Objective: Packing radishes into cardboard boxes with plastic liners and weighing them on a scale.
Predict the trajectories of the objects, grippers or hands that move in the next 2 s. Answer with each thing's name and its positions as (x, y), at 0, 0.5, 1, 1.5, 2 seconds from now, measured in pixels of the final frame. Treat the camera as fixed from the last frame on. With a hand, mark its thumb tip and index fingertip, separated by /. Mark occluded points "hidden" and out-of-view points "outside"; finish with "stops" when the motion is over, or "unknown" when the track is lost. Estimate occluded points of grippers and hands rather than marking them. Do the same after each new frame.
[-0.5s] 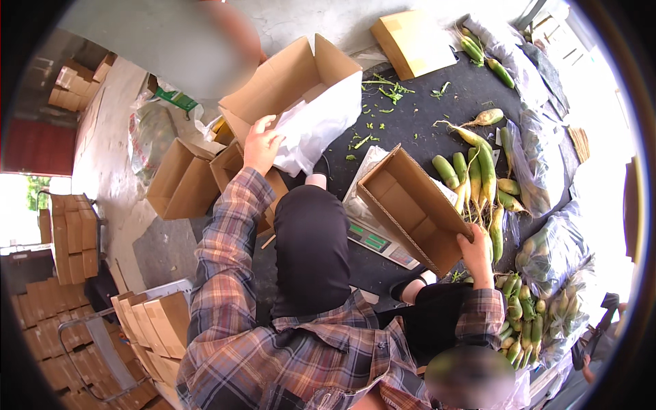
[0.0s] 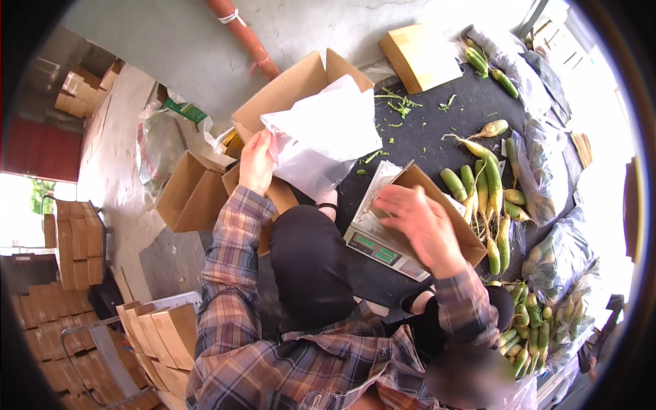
translucent plastic liner bag: (323, 133) (339, 148) (368, 162) (425, 192) (434, 175)
left hand: (265, 131)/(276, 128) (308, 196)/(311, 195) (318, 144)/(329, 123) (315, 133)/(312, 114) (369, 133)/(373, 141)
right hand: (419, 188)/(389, 189) (378, 137)/(367, 139) (401, 164)/(393, 163) (514, 195)/(504, 174) (498, 195)/(494, 182)

